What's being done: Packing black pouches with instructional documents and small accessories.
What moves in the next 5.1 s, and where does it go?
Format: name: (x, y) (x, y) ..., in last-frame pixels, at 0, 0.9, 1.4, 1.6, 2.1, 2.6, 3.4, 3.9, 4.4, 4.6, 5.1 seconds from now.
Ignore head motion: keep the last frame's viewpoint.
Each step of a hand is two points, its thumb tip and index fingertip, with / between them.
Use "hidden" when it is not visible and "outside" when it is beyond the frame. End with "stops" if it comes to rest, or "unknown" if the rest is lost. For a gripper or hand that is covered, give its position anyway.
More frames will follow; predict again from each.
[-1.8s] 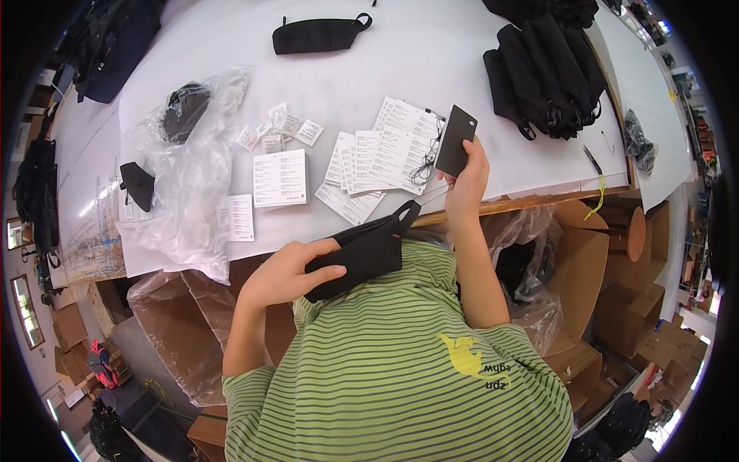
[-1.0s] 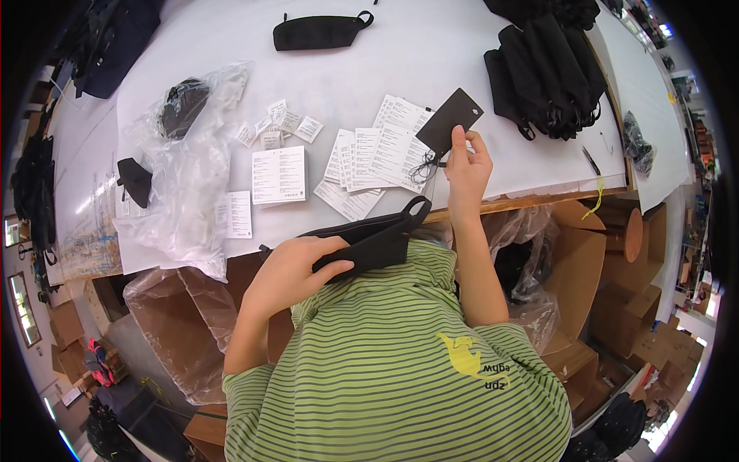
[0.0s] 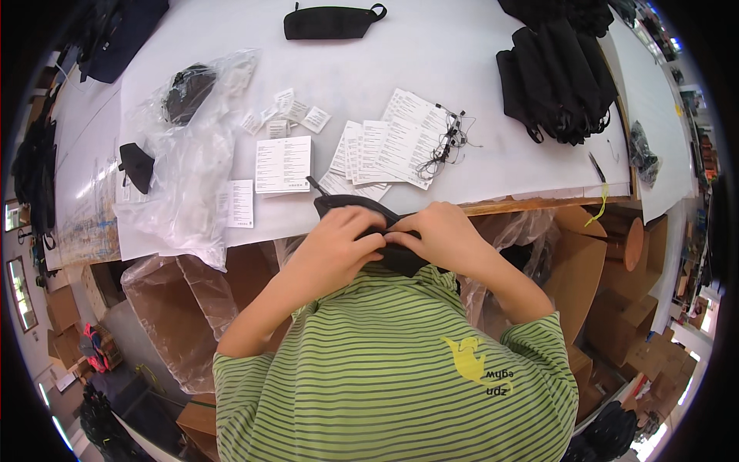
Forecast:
black zip pouch: (381, 233) (394, 194) (360, 150) (354, 142) (408, 191) (389, 176) (336, 132) (359, 149) (391, 152) (387, 150) (620, 70)
left hand: (378, 253)/(379, 236) (384, 146)/(378, 132) (373, 181)/(372, 162) (353, 160)/(350, 143) (406, 206)/(403, 181) (392, 188)/(391, 169) (322, 135)/(337, 126) (349, 163)/(381, 147) (352, 163)/(320, 125) (354, 164)/(342, 153) (275, 165)/(250, 149)
right hand: (396, 239)/(402, 232) (417, 219)/(429, 210) (403, 191)/(413, 179) (437, 173)/(437, 168) (455, 129)/(461, 125) (432, 151)/(441, 143) (420, 184)/(430, 150) (392, 203)/(416, 152) (435, 180)/(447, 155) (440, 172)/(448, 154) (629, 87)/(637, 90)

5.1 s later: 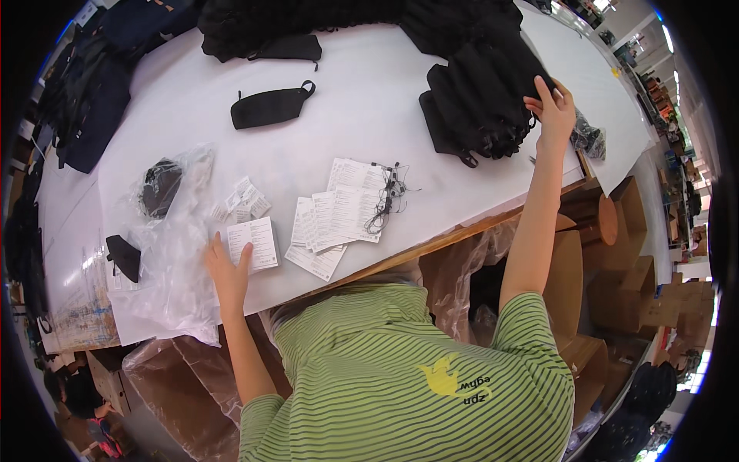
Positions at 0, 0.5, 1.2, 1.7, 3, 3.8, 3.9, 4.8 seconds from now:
black zip pouch: (525, 67) (506, 73) hidden hidden hidden hidden hidden hidden
black and white folded hang tag: (253, 243) (236, 243) (240, 247) (277, 250) (313, 259) (283, 255) (284, 255) (300, 261)
black tag string: hidden (404, 175) (415, 160) (426, 167) hidden (342, 244) (342, 242) (340, 237)
left hand: (245, 246)/(221, 235) (237, 245)/(221, 244) (248, 242)/(238, 230) (287, 243)/(275, 225) (346, 255)/(332, 233) (324, 245)/(307, 226) (323, 245)/(309, 227) (322, 247)/(316, 242)
right hand: (536, 79)/(548, 77) (413, 178)/(417, 172) (430, 150)/(430, 152) (397, 162)/(397, 148) (344, 250)/(332, 224) (335, 250)/(339, 246) (337, 250)/(340, 244) (336, 243)/(339, 238)

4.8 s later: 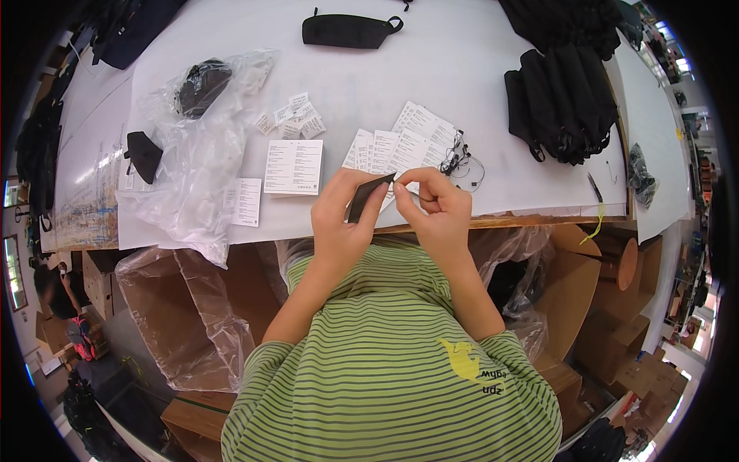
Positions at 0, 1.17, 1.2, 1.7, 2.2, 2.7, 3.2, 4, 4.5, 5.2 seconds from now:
black zip pouch: (346, 31) (346, 31) (346, 31) (366, 55) (369, 115) (369, 119) (366, 123) (369, 125) (394, 139) (372, 129)
black and white folded hang tag: (367, 198) (422, 156) (428, 154) (434, 140) (378, 178) (405, 161) (401, 164) (400, 166) (418, 180) (399, 176)
black tag string: (404, 185) (441, 152) (448, 148) (452, 137) (392, 161) (408, 174) (397, 168) (402, 177) (458, 165) (440, 167)
left hand: (381, 189)/(377, 181) (407, 75)/(407, 73) (406, 57)/(406, 53) (393, 89)/(394, 80) (371, 157)/(367, 151) (388, 177)/(385, 172) (388, 179)/(386, 169) (398, 185)/(396, 177) (387, 127)/(404, 118) (357, 134)/(360, 124)
right hand: (398, 190)/(403, 185) (439, 157)/(436, 160) (446, 154)/(443, 157) (444, 139)/(442, 141) (393, 170)/(394, 161) (425, 167)/(430, 162) (410, 165)/(410, 177) (408, 176)/(414, 178) (486, 163)/(481, 171) (451, 182)/(466, 150)

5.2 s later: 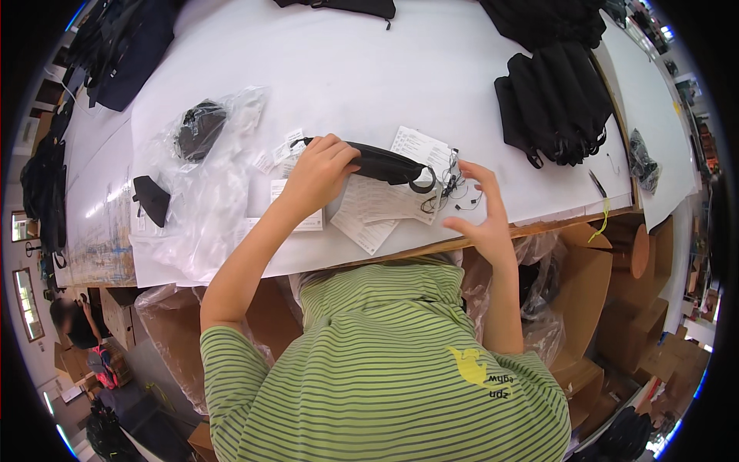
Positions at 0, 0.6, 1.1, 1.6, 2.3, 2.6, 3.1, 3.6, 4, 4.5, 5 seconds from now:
black zip pouch: (367, 161) (352, 131) (374, 236) (392, 276) (402, 257) (387, 255) (387, 224) (355, 184) (387, 217) (379, 215) (329, 165)
black and white folded hang tag: (398, 204) (495, 182) (529, 183) (485, 183) hidden hidden hidden hidden hidden hidden hidden
black tag string: (438, 191) (470, 151) (478, 219) (473, 238) hidden hidden hidden hidden hidden hidden hidden
small white desiccant packet: hidden hidden hidden hidden hidden (335, 167) (380, 179) hidden hidden hidden hidden
left hand: (353, 167)/(356, 157) (336, 153)/(333, 139) (358, 259)/(359, 240) (378, 302)/(379, 287) (398, 271)/(397, 255) (352, 170)/(346, 156) (372, 180)/(370, 173) (356, 195)/(354, 178) (387, 226)/(385, 198) (385, 211)/(382, 187) (312, 165)/(325, 151)
right hand: (448, 207)/(461, 172) (459, 198)/(483, 163) (534, 173)/(525, 164) (496, 164)/(487, 172) (410, 255)/(416, 251) (421, 281)/(428, 266) (421, 247)/(426, 236) (390, 227)/(398, 213) (439, 181)/(422, 162) (425, 193)/(435, 189) (414, 234)/(428, 211)

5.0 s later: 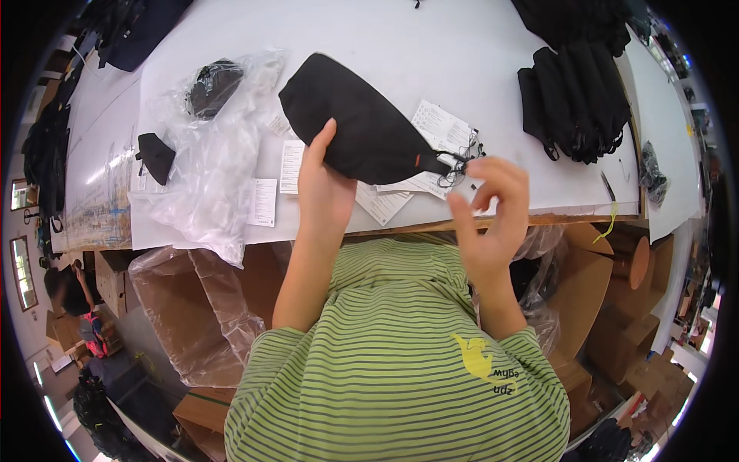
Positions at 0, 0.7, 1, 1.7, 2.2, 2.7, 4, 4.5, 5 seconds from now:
black zip pouch: (352, 121) (412, 150) (550, 70) (620, 85) (624, 84) hidden hidden hidden hidden
black and white folded hang tag: (293, 167) (293, 167) (293, 167) (293, 167) (312, 162) (304, 148) (387, 177) (388, 175) (381, 148)
black tag string: hidden hidden hidden hidden hidden (484, 175) (416, 166) (414, 166) (385, 147)
left hand: (334, 121)/(348, 109) (356, 162)/(345, 141) (324, 140)/(309, 114) (294, 170)/(277, 154) (308, 169)/(276, 147) (300, 162)/(280, 157) (399, 177)/(395, 169) (399, 180)/(400, 169) (379, 147)/(379, 149)
right hand: (438, 198)/(455, 175) (460, 173)/(481, 161) (581, 113)/(602, 113) (635, 96)/(631, 107) (509, 164)/(513, 159) (484, 167)/(489, 167) (415, 172)/(418, 169) (412, 171)/(418, 163) (391, 149)/(395, 142)

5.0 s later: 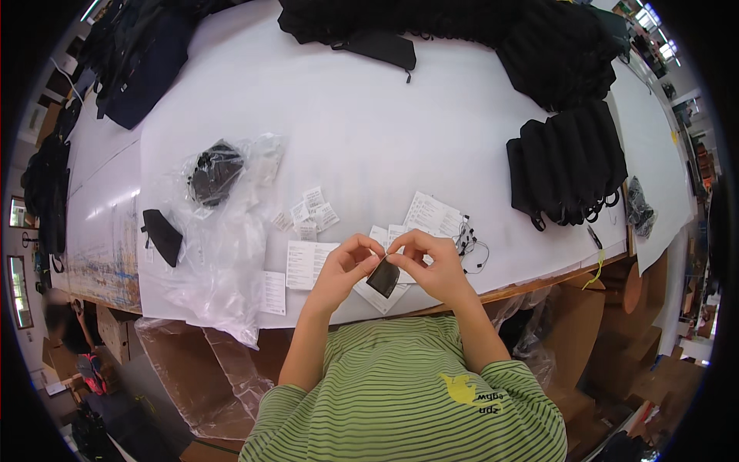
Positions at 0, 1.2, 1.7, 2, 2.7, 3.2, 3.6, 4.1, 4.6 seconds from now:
black zip pouch: (381, 49) (395, 60) (347, 175) (343, 192) (338, 210) (338, 217) stops
black and white folded hang tag: (383, 277) (417, 157) (349, 245) (338, 264) (385, 258) (382, 263) (384, 264) (387, 253) (383, 262)
black tag string: (385, 255) (423, 188) (358, 226) (348, 247) (383, 236) (382, 245) (376, 249) stops
left hand: (379, 255)/(379, 255) (365, 91)/(352, 88) (345, 224)/(349, 216) (337, 243)/(337, 238) (367, 243)/(366, 238) (371, 255)/(368, 248) (368, 256)/(364, 252) stops
right hand: (390, 258)/(394, 251) (417, 175)/(414, 178) (363, 228)/(360, 222) (348, 250)/(344, 242) (402, 225)/(406, 223) (390, 239)/(390, 243) (384, 246)/(389, 245) stops

